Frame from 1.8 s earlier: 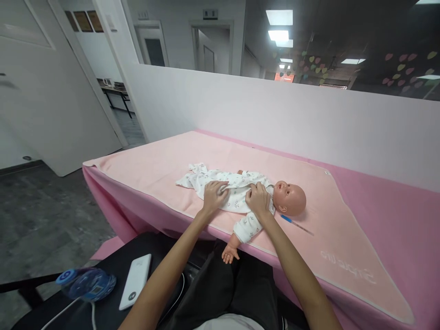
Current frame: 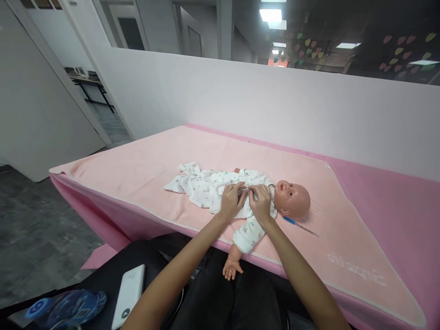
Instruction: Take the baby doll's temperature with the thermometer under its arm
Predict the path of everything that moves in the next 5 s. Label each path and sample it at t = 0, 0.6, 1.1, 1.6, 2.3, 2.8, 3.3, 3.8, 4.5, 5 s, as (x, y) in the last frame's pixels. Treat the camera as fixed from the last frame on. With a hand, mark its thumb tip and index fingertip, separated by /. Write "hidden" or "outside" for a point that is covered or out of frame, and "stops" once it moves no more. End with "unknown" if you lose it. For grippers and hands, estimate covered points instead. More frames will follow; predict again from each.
left hand: (246, 192)/(245, 184) (243, 191)/(246, 187) (247, 192)/(248, 192) (243, 195)/(247, 190) (230, 193)/(233, 192) (226, 189)/(230, 189) (222, 191)/(229, 190) (231, 195)/(235, 188) stops
right hand: (252, 190)/(247, 190) (251, 189)/(247, 190) (253, 189)/(249, 190) (254, 188)/(250, 189) (236, 193)/(236, 191) (239, 195)/(235, 193) (241, 197)/(236, 199) (239, 193)/(236, 193) stops

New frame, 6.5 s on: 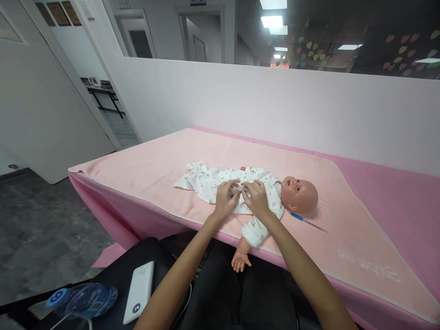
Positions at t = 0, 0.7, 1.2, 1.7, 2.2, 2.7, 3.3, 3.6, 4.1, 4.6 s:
left hand: (238, 191)/(240, 183) (233, 195)/(239, 186) (237, 195)/(242, 189) (237, 189)/(238, 193) (237, 186)/(237, 186) (241, 192)/(242, 191) (240, 191)/(240, 186) (240, 190)/(240, 188) (228, 185)/(230, 181) (227, 184)/(228, 180)
right hand: (244, 190)/(239, 186) (247, 188)/(241, 189) (247, 187)/(242, 188) (248, 188)/(244, 190) (248, 187)/(245, 187) (250, 185)/(248, 187) (248, 188)/(249, 181) (248, 188)/(250, 180) (286, 221)/(284, 207) (321, 228)/(318, 228)

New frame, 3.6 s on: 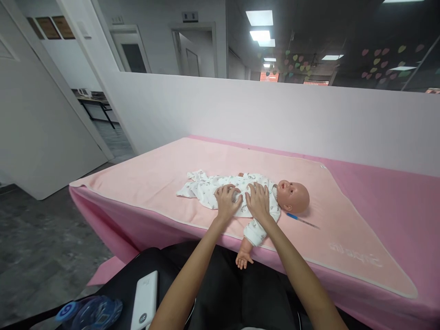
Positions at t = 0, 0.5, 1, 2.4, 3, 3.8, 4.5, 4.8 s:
glass thermometer with blue end: (302, 221) (302, 221) (303, 221) (333, 183) (344, 202) (292, 219) stops
left hand: (240, 195)/(240, 193) (229, 190)/(230, 187) (227, 190)/(228, 186) (232, 193)/(235, 191) (230, 192)/(230, 186) (268, 191)/(269, 190) (265, 188)/(266, 188) (254, 189)/(259, 187)
right hand: (247, 193)/(248, 185) (283, 220)/(281, 208) (314, 225)/(312, 225) (320, 183)/(309, 188) (329, 202)/(319, 210) (290, 220)/(290, 212) (270, 192)/(264, 183) (269, 190)/(265, 185)

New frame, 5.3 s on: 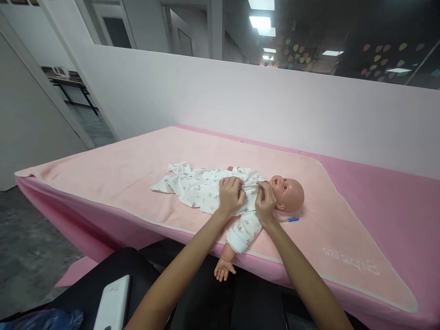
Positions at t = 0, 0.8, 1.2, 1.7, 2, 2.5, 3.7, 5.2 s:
left hand: (241, 190)/(244, 188) (245, 184)/(245, 182) (243, 184)/(245, 180) (229, 189)/(232, 188) (225, 192)/(230, 191) (227, 189)/(228, 188) (255, 182)/(257, 184) (261, 161)/(259, 166)
right hand: (262, 189)/(255, 184) (253, 189)/(248, 187) (254, 189)/(249, 187) (256, 189)/(251, 187) (256, 189)/(252, 188) (256, 189)/(251, 187) (273, 220)/(270, 218) (257, 175)/(256, 180)

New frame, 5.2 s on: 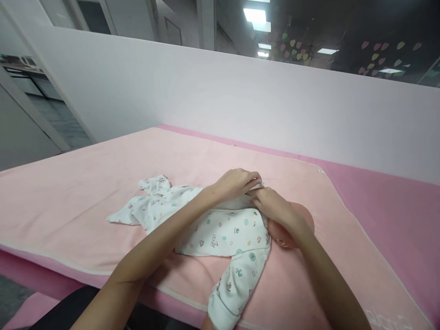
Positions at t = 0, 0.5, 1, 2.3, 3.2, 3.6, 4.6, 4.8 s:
left hand: (259, 182)/(257, 186) (236, 199)/(247, 191) (185, 221)/(198, 220) (240, 184)/(234, 192) (240, 184)/(234, 190) (240, 183)/(233, 189) (235, 181)/(231, 184) (233, 175)/(239, 176)
right hand: (255, 198)/(253, 205) (272, 193)/(266, 197) (264, 217)/(258, 215) unknown

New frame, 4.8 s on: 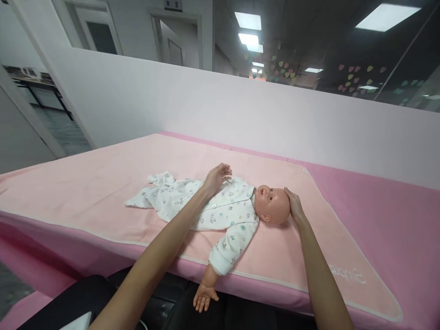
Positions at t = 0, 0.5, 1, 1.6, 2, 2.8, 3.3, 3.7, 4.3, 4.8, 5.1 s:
glass thermometer with blue end: hidden hidden hidden (250, 147) (249, 148) (287, 246) stops
left hand: (228, 167)/(233, 170) (240, 179)/(232, 188) (236, 175)/(233, 184) (246, 189)/(250, 185) (245, 189)/(249, 190) (246, 192)/(249, 196) (245, 188)/(246, 191) (243, 189)/(247, 188) (244, 196)/(246, 194) (243, 195)/(246, 193) (243, 198)/(246, 196)
right hand: (284, 187)/(279, 193) (282, 185)/(280, 186) (237, 182)/(239, 185) (273, 153)/(276, 149) (274, 154)/(278, 146) (306, 253)/(306, 252) (257, 210)/(252, 211) (246, 201)/(243, 193) (247, 198)/(242, 196) stops

